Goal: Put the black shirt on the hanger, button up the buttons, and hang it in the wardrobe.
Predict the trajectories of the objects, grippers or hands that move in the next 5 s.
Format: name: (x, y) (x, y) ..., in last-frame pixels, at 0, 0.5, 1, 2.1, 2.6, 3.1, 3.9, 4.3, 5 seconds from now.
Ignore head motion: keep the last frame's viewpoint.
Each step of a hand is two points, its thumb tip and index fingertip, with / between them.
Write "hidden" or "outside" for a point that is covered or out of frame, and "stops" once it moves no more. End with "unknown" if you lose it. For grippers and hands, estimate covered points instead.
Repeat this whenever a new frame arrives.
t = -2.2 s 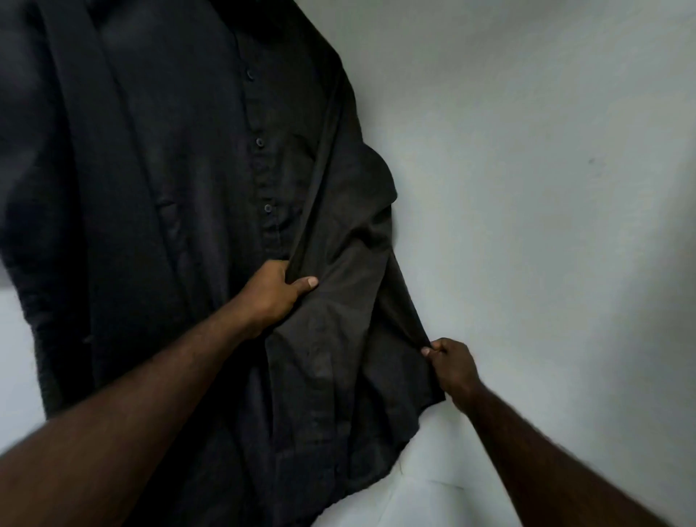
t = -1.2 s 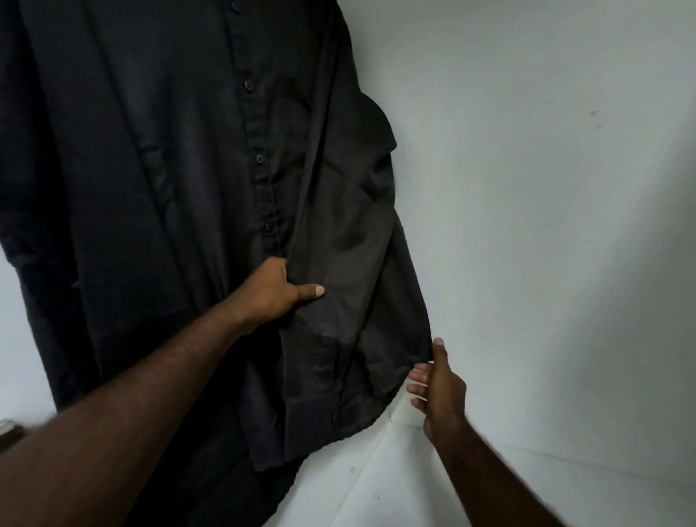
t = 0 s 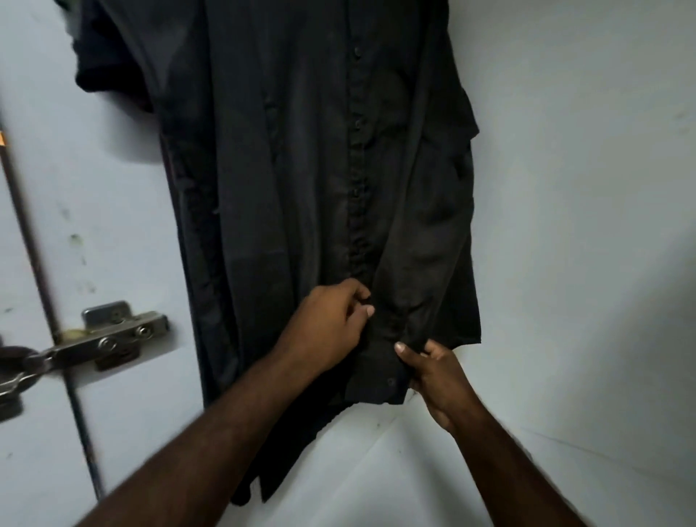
black button-up shirt: (337, 163) (339, 162) (345, 165) (331, 167) (332, 165) (348, 172) (341, 156) (345, 128) (366, 130)
left hand: (369, 304)/(367, 294) (335, 323)/(347, 310) (403, 309)/(392, 304) (352, 366)/(339, 323) (385, 344)/(321, 305) (368, 340)/(290, 310) (375, 121)/(370, 104) outside outside
right hand: (394, 346)/(392, 334) (401, 345)/(402, 334) (399, 347)/(401, 339) (366, 354)/(368, 342) unknown

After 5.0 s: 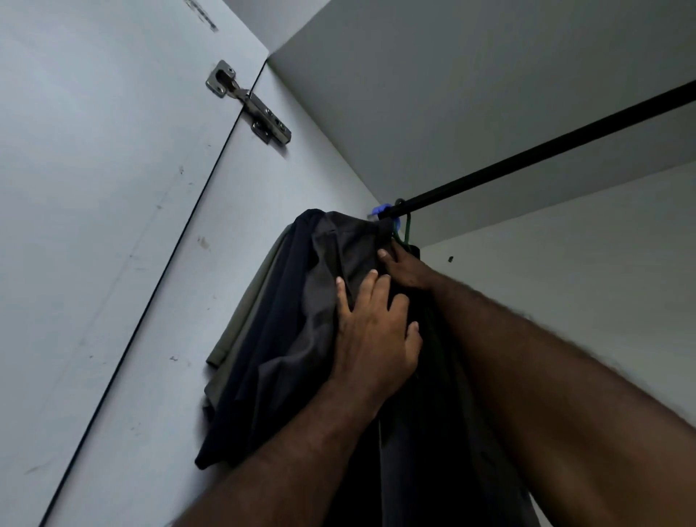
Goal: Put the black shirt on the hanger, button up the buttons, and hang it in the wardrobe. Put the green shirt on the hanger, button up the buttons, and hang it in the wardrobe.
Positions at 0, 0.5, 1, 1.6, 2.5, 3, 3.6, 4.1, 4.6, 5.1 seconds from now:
black button-up shirt: (408, 429) (409, 449) (397, 483) outside hidden hidden hidden hidden hidden hidden
left hand: (409, 326)/(398, 311) (410, 360)/(397, 348) outside unknown
right hand: (377, 251)/(383, 239) (384, 267)/(391, 256) outside unknown

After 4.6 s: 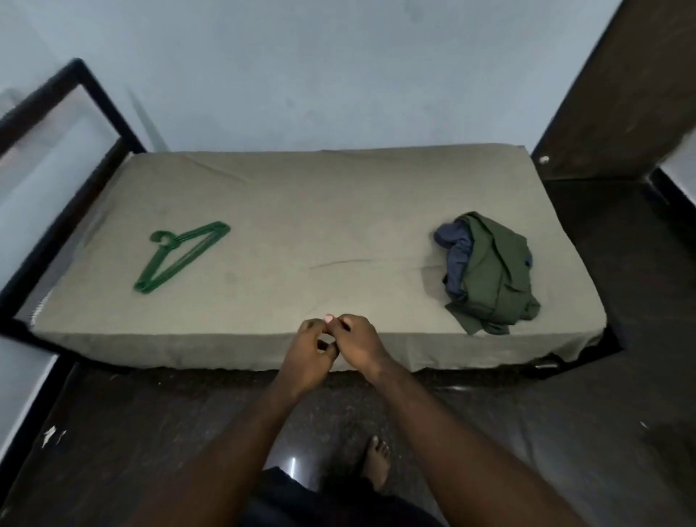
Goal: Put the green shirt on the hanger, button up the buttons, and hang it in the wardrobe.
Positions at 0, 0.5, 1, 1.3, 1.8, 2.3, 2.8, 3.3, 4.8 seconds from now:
olive green button-up shirt: (495, 274) (495, 274) (495, 274) (495, 274) (496, 263) (498, 252) (506, 208) (473, 222) (253, 166)
left hand: (332, 344)/(336, 330) (380, 296)/(381, 288) (404, 246)/(402, 245) (427, 227)/(424, 227) (448, 215)/(443, 217) (461, 195)/(456, 205) (484, 154)/(498, 147) (471, 163)/(477, 176) (195, 101)/(190, 80)
right hand: (325, 318)/(327, 341) (382, 283)/(381, 296) (437, 255)/(436, 259) (462, 246)/(466, 249) (462, 239)/(465, 248) (484, 213)/(485, 208) (489, 174)/(479, 171) (499, 187)/(486, 189) (259, 137)/(255, 140)

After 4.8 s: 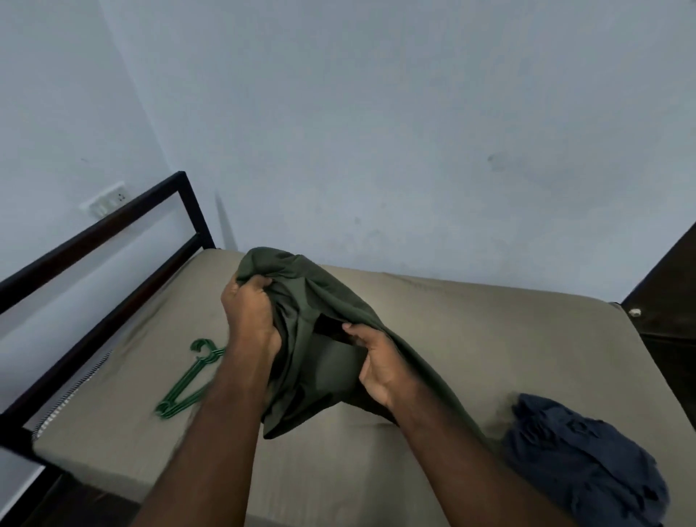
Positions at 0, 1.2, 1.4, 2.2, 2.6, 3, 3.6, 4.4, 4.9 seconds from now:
olive green button-up shirt: (321, 342) (296, 315) (300, 327) (348, 370) (350, 373) (358, 386) (376, 393) (357, 305) (332, 203)
left hand: (276, 286)/(277, 265) (277, 258)/(284, 246) (358, 295)/(372, 287) (332, 310)/(331, 326) (309, 293)/(321, 305) (364, 332)/(377, 327) (353, 332)/(352, 332) (211, 158)/(219, 148) outside
right hand: (339, 329)/(332, 323) (356, 254)/(358, 267) (341, 256)/(330, 264) (359, 306)/(360, 299) (358, 306)/(361, 307) (375, 309)/(372, 306) (383, 289)/(392, 319) (401, 176)/(390, 177) outside

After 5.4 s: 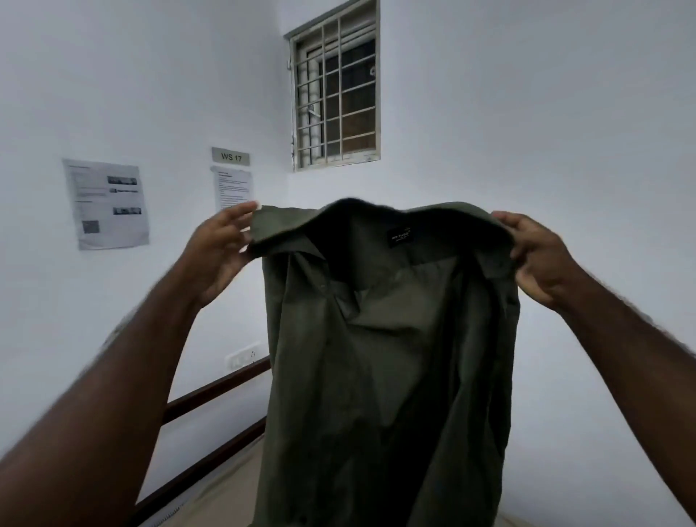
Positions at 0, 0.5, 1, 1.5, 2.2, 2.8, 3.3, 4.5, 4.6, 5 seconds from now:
olive green button-up shirt: (386, 380) (397, 453) (395, 425) (382, 471) (366, 430) (359, 483) (378, 505) outside outside (377, 467)
left hand: (258, 235)/(262, 207) (304, 343)/(306, 343) (273, 325)/(291, 318) (263, 327)/(281, 327) (249, 310)/(261, 302) (245, 358)/(262, 362) (265, 423)/(267, 430) (389, 504)/(384, 510) (355, 458)/(351, 464) (280, 313)/(285, 309)
right hand: (500, 247)/(484, 219) (485, 315)/(464, 280) (529, 337)/(497, 277) (498, 330)/(490, 330) (479, 310)/(473, 296) (489, 352)/(473, 350) (475, 383)/(471, 390) (484, 347)/(469, 344) (504, 354)/(486, 351) (498, 347)/(498, 350)

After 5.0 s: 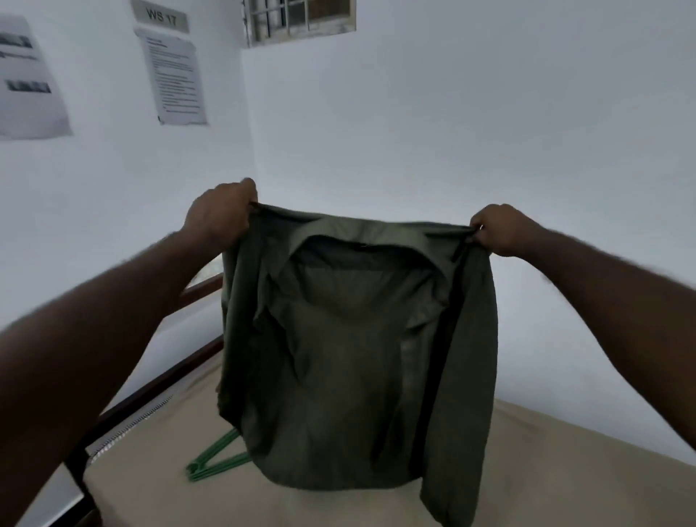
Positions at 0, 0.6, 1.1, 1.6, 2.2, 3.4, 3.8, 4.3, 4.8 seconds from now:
olive green button-up shirt: (353, 353) (327, 324) (334, 357) (338, 510) outside (359, 496) (374, 501) (376, 513) outside
left hand: (243, 206)/(248, 202) (209, 211)/(220, 213) (218, 241)/(218, 241) outside outside (328, 461)/(315, 441) outside outside outside
right hand: (478, 240)/(477, 243) (454, 206)/(447, 205) (455, 231)/(454, 240) outside outside (409, 470)/(428, 468) outside outside outside

